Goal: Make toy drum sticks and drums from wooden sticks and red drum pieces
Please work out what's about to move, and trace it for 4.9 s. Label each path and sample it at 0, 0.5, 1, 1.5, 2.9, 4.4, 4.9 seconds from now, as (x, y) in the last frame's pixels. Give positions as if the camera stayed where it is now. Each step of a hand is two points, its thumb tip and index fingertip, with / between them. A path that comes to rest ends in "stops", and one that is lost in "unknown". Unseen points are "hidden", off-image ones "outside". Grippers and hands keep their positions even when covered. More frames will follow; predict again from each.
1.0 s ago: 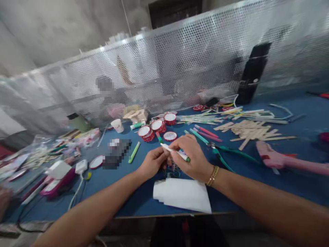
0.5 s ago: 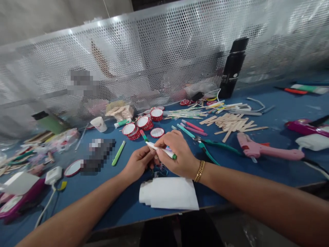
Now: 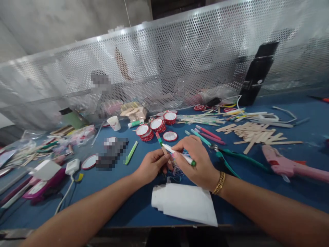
white marker with green end: (179, 154) (178, 154) (179, 154) (199, 128) (194, 136) stops
pink hot glue gun: (285, 166) (285, 166) (285, 166) (285, 166) (285, 166) (287, 159) (296, 173)
left hand: (173, 154)/(170, 163) (173, 153)/(170, 163) (173, 154)/(169, 163) (165, 146)/(163, 155) (170, 152)/(170, 161) stops
right hand: (177, 153)/(175, 154) (177, 153)/(175, 154) (177, 153)/(174, 153) (195, 128)/(187, 125) (196, 137)/(199, 138) (282, 162)/(292, 158) unknown

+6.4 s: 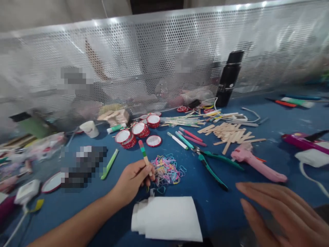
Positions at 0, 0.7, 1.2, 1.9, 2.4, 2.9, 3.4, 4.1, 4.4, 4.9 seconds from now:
wooden craft stick with red and green bands: (145, 158) (140, 154) (143, 152) (140, 155) (141, 155) (142, 156) (143, 158) (142, 157) (141, 154) (145, 155)
left hand: (153, 165)/(154, 176) (148, 161)/(150, 170) (149, 164)/(149, 174) (147, 164)/(146, 173) (149, 164)/(147, 173) (148, 163)/(147, 170) (148, 165)/(146, 170) (147, 163)/(146, 167) (146, 161)/(147, 165) (149, 161)/(149, 162)

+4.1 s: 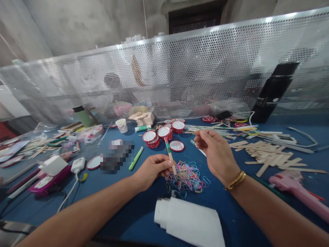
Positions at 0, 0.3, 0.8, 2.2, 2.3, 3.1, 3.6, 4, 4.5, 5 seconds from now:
pink hot glue gun: (295, 188) (295, 188) (295, 188) (295, 188) (295, 188) (298, 179) outside (232, 124) (197, 146) (192, 151)
left hand: (175, 162)/(172, 166) (175, 160)/(174, 164) (177, 161)/(175, 162) (178, 160)/(175, 165) (178, 160)/(175, 165) (181, 163)/(175, 163) (180, 163)/(175, 162) (177, 160)/(174, 163) (173, 158)/(172, 158) (173, 159)/(172, 159)
right hand: (199, 130)/(196, 135) (216, 120)/(211, 123) (231, 126)/(232, 128) (328, 93)/(323, 93) outside/(328, 93) (303, 192)/(304, 182) outside/(311, 159) (219, 136)/(220, 134) (183, 150)/(187, 150) (178, 160)/(183, 159)

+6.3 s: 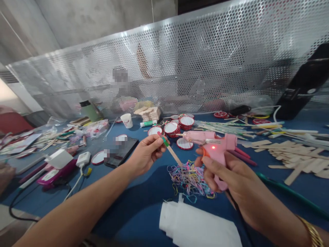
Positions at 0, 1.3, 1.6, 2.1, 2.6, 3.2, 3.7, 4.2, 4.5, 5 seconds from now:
wooden craft stick with red and green bands: (171, 151) (167, 151) (166, 150) (164, 147) (163, 145) (161, 143) (159, 141) (157, 140) stops
pink hot glue gun: (214, 148) (203, 158) (202, 158) (202, 159) (201, 160) (201, 162) stops
left hand: (164, 139)/(163, 143) (161, 138)/(161, 141) (161, 137)/(160, 140) (159, 136)/(158, 139) (158, 135)/(157, 138) (156, 133)/(155, 136) (154, 132)/(155, 134) (152, 130)/(153, 133) (150, 129)/(151, 132) (150, 129)/(150, 131)
right hand: (202, 154)/(200, 163) (202, 163)/(195, 179) (202, 165)/(198, 181) (200, 166)/(205, 188) (201, 168)/(203, 186) (201, 170)/(209, 192) (201, 171)/(211, 195) stops

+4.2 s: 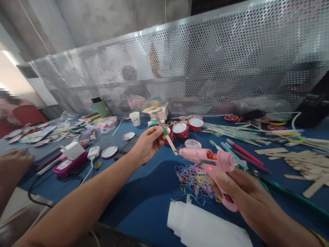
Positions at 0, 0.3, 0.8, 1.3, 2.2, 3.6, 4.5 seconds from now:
wooden craft stick with red and green bands: (168, 138) (167, 137) (166, 137) (172, 145) (175, 149) (170, 142) (166, 137)
left hand: (163, 128)/(164, 131) (162, 127)/(162, 130) (161, 127)/(161, 129) (167, 133)/(166, 137) (171, 137)/(171, 140) (166, 131)/(165, 135) (161, 126)/(160, 129)
right hand: (214, 173)/(222, 198) (215, 173)/(222, 199) (213, 172)/(222, 198) (216, 167)/(211, 186) (217, 169)/(220, 192) (214, 174)/(224, 199) (213, 176)/(222, 199)

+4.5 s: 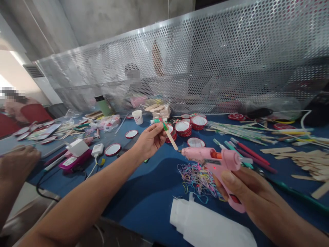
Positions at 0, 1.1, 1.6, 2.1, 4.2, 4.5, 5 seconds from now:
wooden craft stick with red and green bands: (169, 134) (179, 142) (181, 144) (180, 146) hidden (184, 147) (184, 149)
pink hot glue gun: (217, 163) outside outside outside stops
left hand: (164, 124)/(163, 127) (177, 132)/(174, 133) (179, 134)/(175, 137) (178, 135)/(174, 139) unknown
right hand: (217, 173)/(226, 197) outside outside (311, 208)/(309, 191) (237, 142)/(234, 144) stops

